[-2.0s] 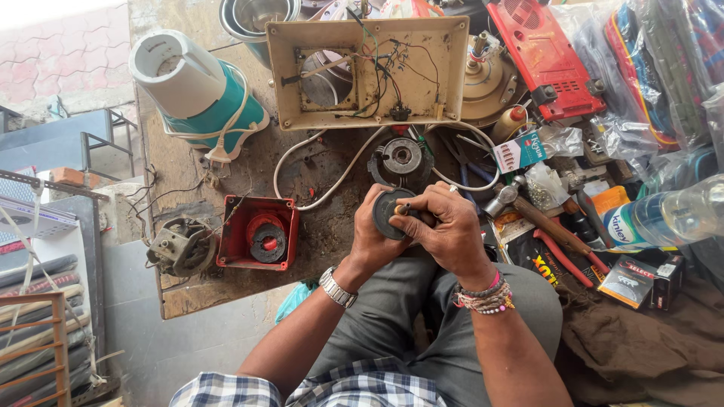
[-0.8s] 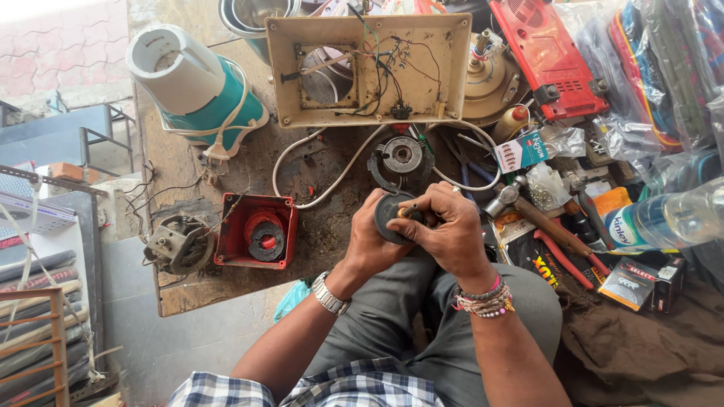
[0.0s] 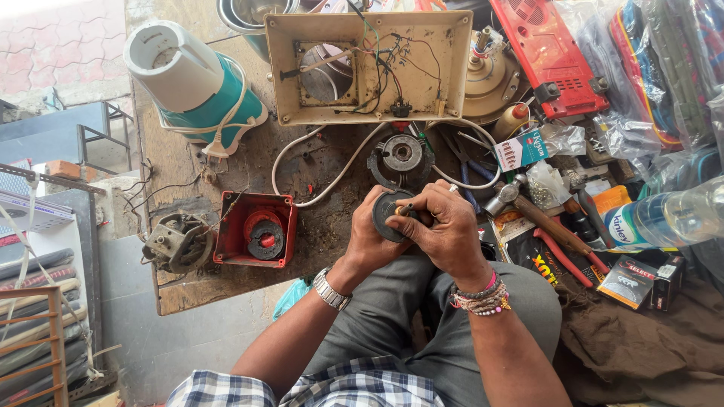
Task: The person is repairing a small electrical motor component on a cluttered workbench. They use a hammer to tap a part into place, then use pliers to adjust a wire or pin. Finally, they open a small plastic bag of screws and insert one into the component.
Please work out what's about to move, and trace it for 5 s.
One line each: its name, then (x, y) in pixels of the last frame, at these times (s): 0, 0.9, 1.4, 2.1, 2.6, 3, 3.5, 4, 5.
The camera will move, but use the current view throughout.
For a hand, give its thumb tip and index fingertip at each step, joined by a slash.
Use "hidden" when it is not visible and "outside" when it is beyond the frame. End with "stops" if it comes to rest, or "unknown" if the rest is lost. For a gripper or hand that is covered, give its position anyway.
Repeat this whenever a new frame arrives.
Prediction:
motor armature with black fan: (393, 216) (385, 236) (364, 216) (373, 212) (374, 206) (363, 211) stops
small brass bushing: (403, 209) (427, 171) (414, 157) stops
teal and white small box: (521, 150) (521, 150) (521, 150) (521, 150) (521, 150) (502, 145) stops
small clear plastic bag of parts: (563, 139) (563, 139) (563, 139) (563, 139) (567, 135) (525, 121) (513, 138) stops
left hand: (419, 233)/(411, 205) (397, 265)/(391, 258) (382, 231)/(383, 219) (378, 219)/(372, 204) (380, 221)/(377, 193) (483, 178)/(474, 142) (495, 158)/(488, 114) (505, 154)/(500, 117) (509, 159)/(503, 126)
right hand: (387, 223)/(401, 209) (416, 178)/(427, 165) (443, 188)/(429, 193) (521, 159)/(518, 158) (574, 140)/(580, 143) (524, 144)/(528, 137) (549, 142)/(551, 131) (532, 140)/(527, 130) (527, 140)/(533, 131)

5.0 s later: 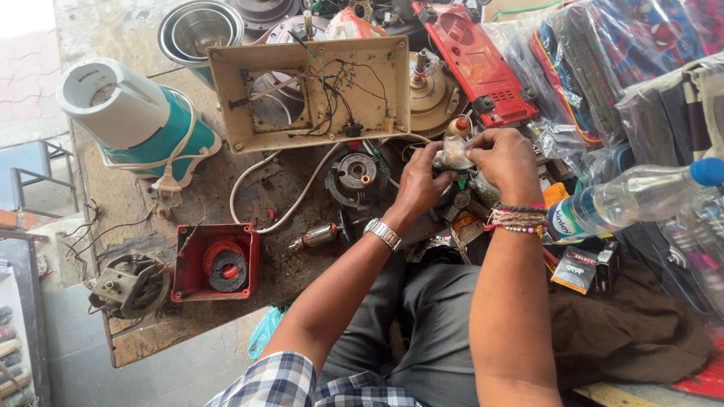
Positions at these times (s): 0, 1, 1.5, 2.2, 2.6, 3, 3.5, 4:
teal and white small box: (448, 168) (443, 167) (425, 165) (380, 180) (377, 183) (459, 206) (619, 312) hidden
small clear plastic bag of parts: (455, 153) (446, 146) (431, 148) hidden hidden hidden hidden hidden
left hand: (454, 175)/(445, 145) (457, 187)/(424, 143) (428, 181)/(415, 133) (393, 194)/(362, 143) (385, 201)/(358, 144) (421, 248)/(396, 194) (417, 260)/(423, 228) (417, 262)/(418, 223)
right hand: (468, 156)/(473, 148) (450, 155)/(454, 148) (419, 179)/(420, 160) (386, 167)/(378, 155) (377, 181)/(376, 164) (467, 207)/(481, 192) (634, 319)/(646, 321) (619, 335)/(643, 328)

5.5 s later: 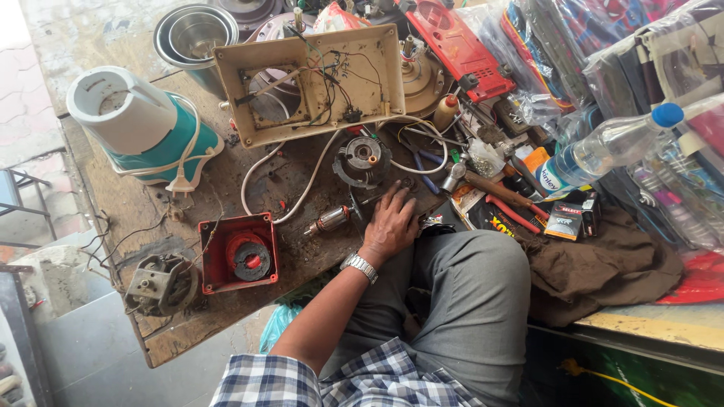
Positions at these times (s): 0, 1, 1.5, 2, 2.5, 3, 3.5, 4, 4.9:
motor armature with black fan: (336, 217) (336, 217) (336, 217) (336, 217) (336, 217) (336, 217) (336, 217) (336, 217) (347, 202)
red plastic base plate: (458, 50) (437, 52) (459, 30) outside (347, 20) stops
piece of sandpaper: hidden hidden hidden hidden hidden hidden outside (427, 111) (402, 184)
left hand: (414, 218)/(413, 201) (413, 210)/(417, 187) (417, 210)/(420, 182) (417, 208)/(421, 179) (416, 209)/(421, 179) (414, 205)/(419, 178) (411, 204)/(418, 176) (400, 203)/(404, 178) (359, 215)/(346, 183)
right hand: (534, 229)/(566, 188) (484, 92)/(472, 65) (491, 32)/(493, 20) outside (371, 37)/outside (436, 29)/(433, 11) outside (430, 95)/(430, 84) (405, 176)/(406, 158)

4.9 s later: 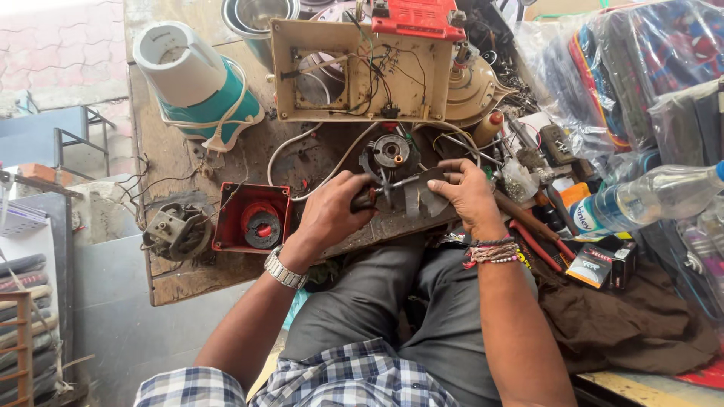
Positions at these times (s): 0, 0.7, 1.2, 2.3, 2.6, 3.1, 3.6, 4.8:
motor armature with black fan: (366, 197) (370, 193) (374, 194) (375, 193) (362, 200) (368, 193) (371, 183) (378, 189)
piece of sandpaper: (428, 192) (423, 188) (424, 210) (421, 187) (422, 182) (414, 188) (424, 177) (424, 182)
left hand: (374, 212)/(369, 177) (361, 206)/(370, 180) (364, 207)/(381, 178) (378, 207)/(374, 186) (376, 191)/(371, 216) (370, 203)/(362, 181) (376, 198)/(372, 172) (379, 210)/(370, 180)
right hand: (433, 185)/(438, 167) (425, 191)/(415, 182) (419, 210)/(409, 195) (428, 185)/(416, 179) (426, 182)/(414, 176) (424, 189)/(410, 185) (435, 177)/(418, 169) (433, 187)/(417, 174)

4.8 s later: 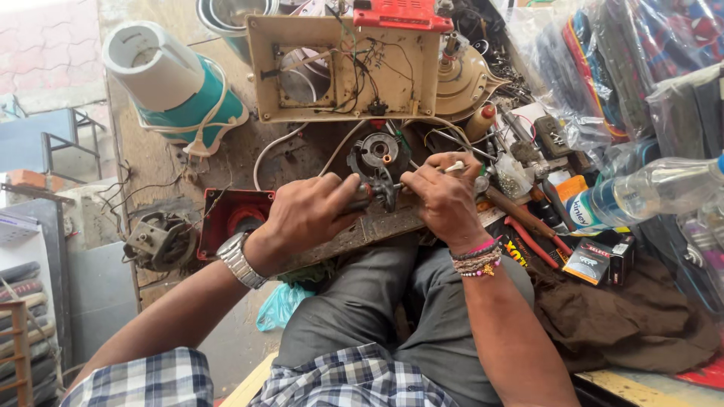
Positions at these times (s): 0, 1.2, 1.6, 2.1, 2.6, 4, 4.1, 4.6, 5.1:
motor armature with black fan: (361, 194) (366, 187) (366, 183) (358, 185) (352, 192) (350, 186) (349, 190) (345, 186) (352, 189)
left hand: (362, 216)/(352, 185) (358, 199)/(354, 173) (355, 198)/(358, 169) (358, 180)/(351, 184) (354, 182)/(351, 196) (342, 183)/(340, 196) (338, 177)/(337, 202) (331, 182)/(335, 198) (351, 209)/(334, 183)
right hand: (419, 190)/(402, 177) (411, 191)/(398, 173) (410, 188)/(397, 173) (419, 190)/(405, 174) (419, 187)/(404, 171) (410, 176)/(398, 168) (408, 174)/(399, 166) (421, 177)/(405, 168) (420, 182)/(405, 172)

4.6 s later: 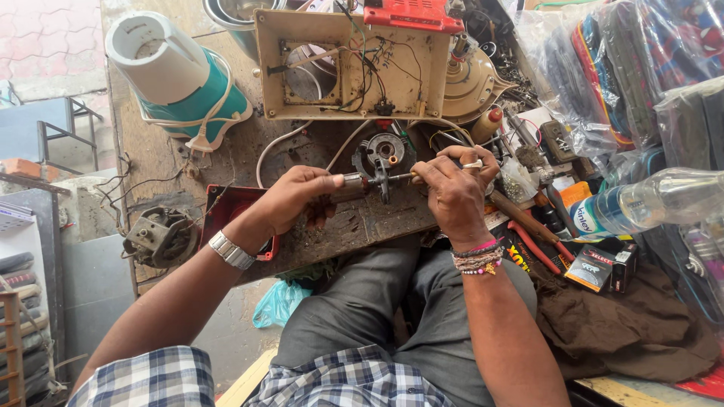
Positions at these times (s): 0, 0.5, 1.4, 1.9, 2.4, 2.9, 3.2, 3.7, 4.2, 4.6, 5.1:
left hand: (338, 180)/(341, 196) (359, 208)/(342, 181) (352, 187)/(344, 192) (348, 180)/(348, 190) (349, 191)/(349, 173) (352, 175)/(351, 176) (358, 189)/(355, 178) (336, 163)/(353, 181) (343, 174)/(355, 188) (349, 188)/(355, 179) (339, 172)/(341, 162)
right hand: (429, 178)/(413, 168) (427, 183)/(413, 172) (418, 188)/(404, 175) (420, 182)/(410, 174) (415, 188)/(409, 181) (416, 186)/(410, 181) (422, 187)/(413, 186) (427, 180)/(419, 176) (424, 181)/(417, 178) (421, 185)/(412, 183) (420, 183)/(411, 183)

